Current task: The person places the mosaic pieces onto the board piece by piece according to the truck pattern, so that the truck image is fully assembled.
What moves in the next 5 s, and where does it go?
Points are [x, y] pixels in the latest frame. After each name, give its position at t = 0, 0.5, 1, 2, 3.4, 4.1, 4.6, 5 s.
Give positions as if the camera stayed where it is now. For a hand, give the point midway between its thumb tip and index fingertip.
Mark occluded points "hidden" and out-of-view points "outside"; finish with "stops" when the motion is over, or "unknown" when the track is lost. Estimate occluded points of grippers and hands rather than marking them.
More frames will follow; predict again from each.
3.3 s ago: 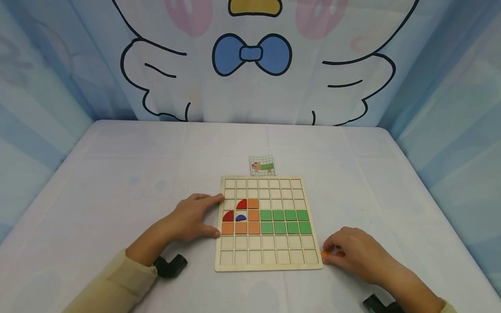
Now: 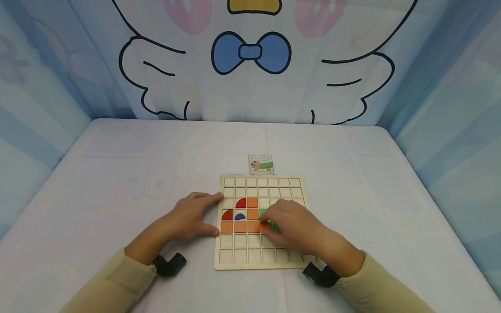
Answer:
orange round mosaic piece: [265, 227] [252, 228] [244, 231] [241, 237] stops
right hand: [263, 225] [250, 226] [243, 230] [241, 235] [240, 240] [274, 229] [296, 232] [310, 237]

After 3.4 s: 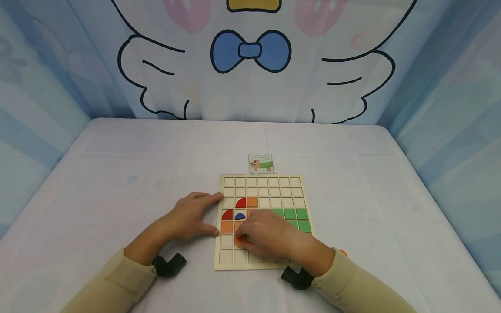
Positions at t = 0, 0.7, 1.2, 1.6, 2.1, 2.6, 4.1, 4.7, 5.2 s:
orange round mosaic piece: [342, 254] [342, 254] [342, 254] [342, 254] [342, 254] [340, 251] [321, 236] [321, 228] [321, 227]
right hand: [240, 240] [274, 229] [296, 232] [311, 237] [329, 244] [336, 243] [318, 233] [319, 225] [318, 224]

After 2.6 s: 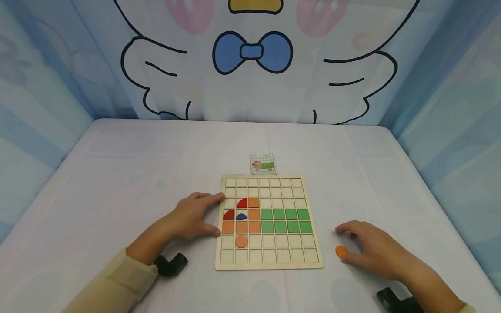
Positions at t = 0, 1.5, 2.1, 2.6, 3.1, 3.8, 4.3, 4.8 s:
orange round mosaic piece: [341, 252] [322, 237] [322, 229] [322, 227] [320, 226] [321, 227] [315, 232] [309, 235]
right hand: [337, 244] [320, 234] [321, 226] [320, 225] [318, 224] [318, 225] [313, 230] [307, 233]

